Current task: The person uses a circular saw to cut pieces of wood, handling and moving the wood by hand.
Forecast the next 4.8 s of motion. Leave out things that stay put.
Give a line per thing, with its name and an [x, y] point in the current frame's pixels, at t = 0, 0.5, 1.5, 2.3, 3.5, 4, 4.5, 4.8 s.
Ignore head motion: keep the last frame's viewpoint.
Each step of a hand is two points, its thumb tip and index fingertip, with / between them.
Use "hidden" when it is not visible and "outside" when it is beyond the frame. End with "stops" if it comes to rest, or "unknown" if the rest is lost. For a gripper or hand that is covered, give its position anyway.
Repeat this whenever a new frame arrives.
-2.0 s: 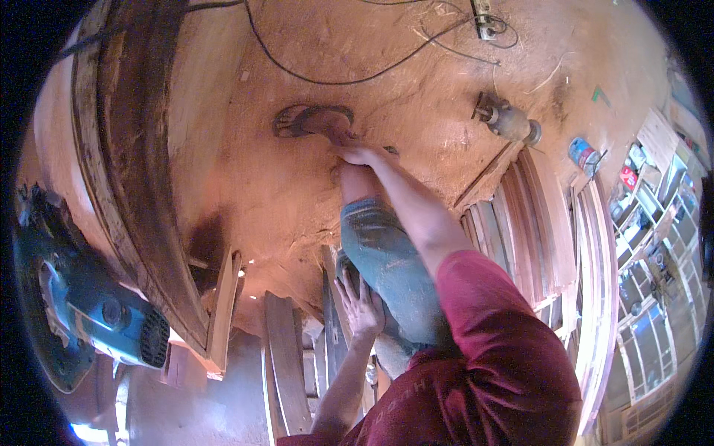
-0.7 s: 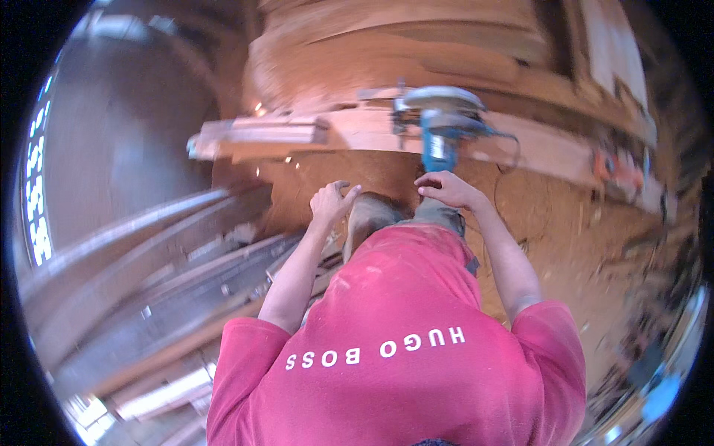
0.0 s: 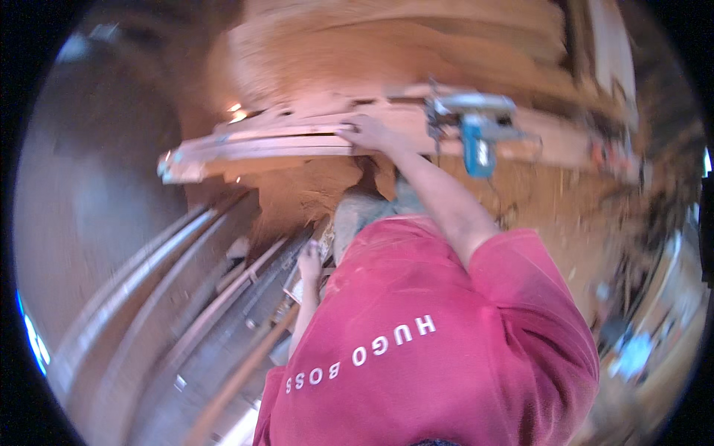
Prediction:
thin wooden plank with a knot: [284, 132] [282, 139] [259, 117] [246, 103] [215, 101] [221, 99] [230, 102] [257, 102]
left hand: [315, 241]/[313, 241] [260, 166]/[239, 142] [246, 166]/[226, 128] [244, 129]/[241, 129] [279, 113]/[262, 119] [291, 118]/[270, 120] [306, 121]/[284, 122] [319, 136]/[300, 131]
right hand: [338, 135]/[341, 126] [323, 133]/[329, 123] [326, 122]/[324, 119] [307, 94]/[315, 83] [386, 220]/[391, 213] [390, 218]/[394, 207] [396, 220]/[395, 210] [417, 229]/[416, 224]

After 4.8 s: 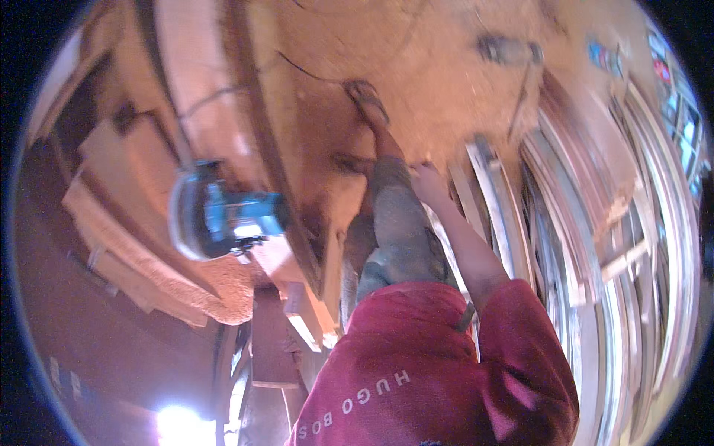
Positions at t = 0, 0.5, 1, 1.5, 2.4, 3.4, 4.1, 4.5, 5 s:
blue circular saw: [221, 216] [221, 216] [221, 216] [221, 216] [221, 216] [221, 216] [221, 216] [230, 208] [237, 163]
thin wooden plank with a knot: [271, 340] [239, 332] [99, 263] [101, 98] hidden hidden hidden hidden hidden
thick reddish wooden board: [301, 318] [301, 318] [301, 318] [301, 318] [301, 318] [307, 324] [291, 306] [315, 289] [315, 289]
left hand: [280, 340]/[284, 331] [243, 355]/[241, 338] [154, 345]/[142, 334] [133, 282]/[124, 262] [391, 208]/[406, 191] [390, 281]/[396, 265] [301, 309]/[290, 287] [301, 298]/[315, 290] [299, 295]/[326, 302]
right hand: [415, 175]/[411, 169] [327, 155]/[316, 140] [189, 321]/[176, 271] [133, 51]/[157, 37] unknown

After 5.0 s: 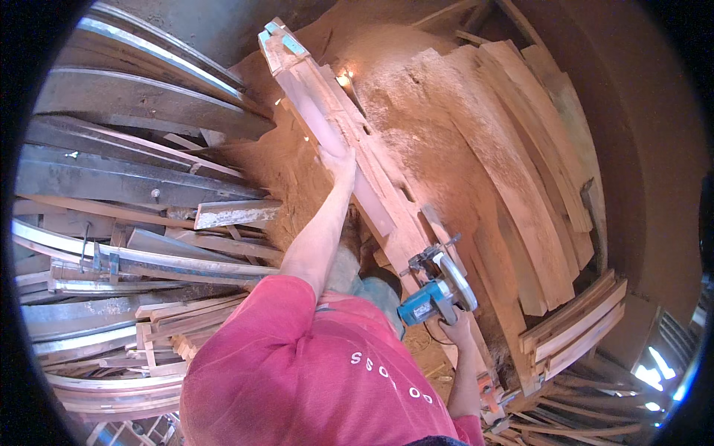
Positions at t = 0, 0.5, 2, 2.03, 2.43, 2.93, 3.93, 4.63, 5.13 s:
blue circular saw: [440, 290] [441, 290] [364, 232] [364, 232] [363, 231] [361, 229] [351, 216] [342, 204] [336, 194]
thick reddish wooden board: [335, 151] [347, 147] [328, 124] stops
left hand: [352, 149]/[315, 145] [352, 136]/[316, 131] [345, 176]/[338, 169] [345, 176]/[339, 169] [345, 175]/[340, 169] [343, 174]/[339, 169] [334, 160]/[333, 162] [325, 147]/[325, 150] [320, 138]/[320, 141]
right hand: [443, 320]/[452, 306] [440, 317]/[444, 307] [358, 273]/[365, 250] [358, 273]/[365, 250] [357, 273]/[363, 252] [355, 269]/[360, 250] [342, 253]/[349, 234] [331, 236]/[337, 218] [324, 225]/[331, 207]

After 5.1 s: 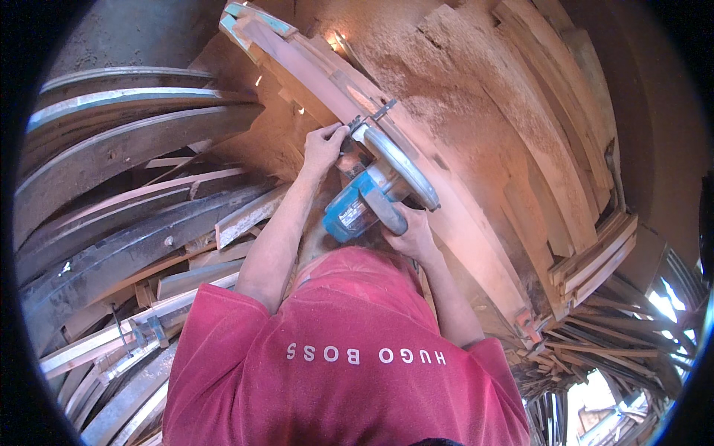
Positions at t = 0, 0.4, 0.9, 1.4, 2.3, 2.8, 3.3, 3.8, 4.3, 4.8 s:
blue circular saw: [377, 184] [368, 176] [356, 165] [346, 154] [326, 135] [316, 125] [305, 115] [294, 108] [285, 101] [275, 92]
left hand: [346, 129]/[344, 129] [336, 121]/[337, 123] [325, 110]/[326, 114] [314, 99]/[318, 105] [297, 84]/[299, 87] [287, 75]/[288, 77] [279, 69]/[280, 71] [270, 63]/[272, 69] [259, 57]/[262, 58] [249, 51]/[253, 53]
right hand: [383, 230]/[386, 209] [373, 223]/[376, 201] [360, 213]/[363, 191] [350, 201]/[352, 178] [332, 177]/[332, 157] [320, 166]/[321, 144] [302, 154]/[306, 134] [290, 148]/[295, 125] [279, 137]/[281, 118] [260, 127]/[265, 105]

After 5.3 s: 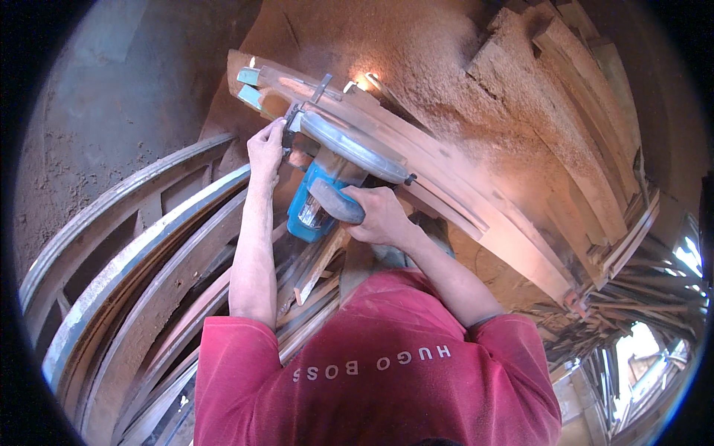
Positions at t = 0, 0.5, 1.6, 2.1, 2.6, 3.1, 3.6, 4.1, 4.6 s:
blue circular saw: [335, 173] [320, 165] [217, 125] [470, 194] [545, 260] [529, 248] [537, 256] [545, 260] [545, 260]
left hand: [282, 122]/[284, 120] [265, 117]/[268, 115] [160, 101]/[169, 104] [239, 182]/[242, 177] [363, 257]/[356, 251] [401, 294]/[390, 286] [405, 290]/[395, 283] [375, 275]/[369, 279] [396, 259]/[388, 252]
right hand: [343, 226]/[340, 196] [326, 215]/[322, 187] [228, 172]/[226, 152] [470, 260]/[478, 232] [533, 288]/[544, 275] [528, 271]/[533, 258] [542, 279]/[546, 266] [476, 208]/[478, 191] [478, 201]/[480, 195]

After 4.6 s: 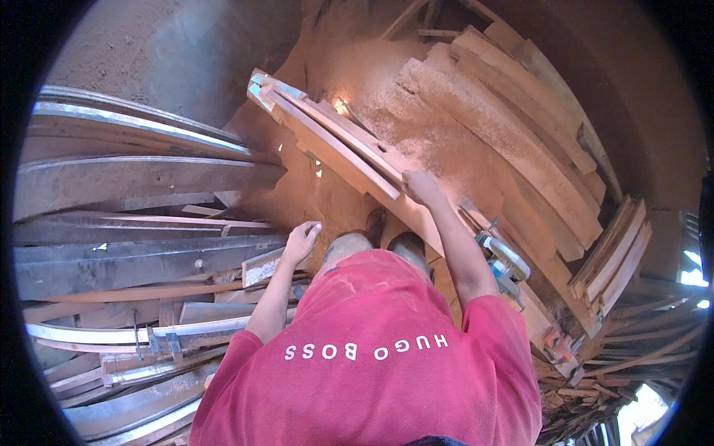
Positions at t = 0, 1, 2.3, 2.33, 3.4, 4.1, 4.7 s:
blue circular saw: [502, 265] [502, 265] [502, 265] [502, 265] [497, 276] [523, 299] [523, 299]
thick reddish wooden board: [332, 145] [332, 145] [332, 145] [332, 145] [332, 145] [362, 189] [400, 249]
thin plank with streaked grain: [340, 134] [510, 259] [608, 265] [610, 263] [615, 247] stops
left hand: [320, 226]/[318, 226] [509, 264]/[504, 261] [472, 302]/[464, 294] [468, 302]/[459, 294] [379, 223]/[367, 217] [387, 232]/[386, 224] [396, 298]/[406, 274]
right hand: [405, 186]/[409, 183] [492, 347]/[485, 337] [588, 289]/[583, 285] [590, 287]/[585, 284] [508, 303]/[513, 284] [554, 349]/[563, 341] [564, 344]/[571, 337]

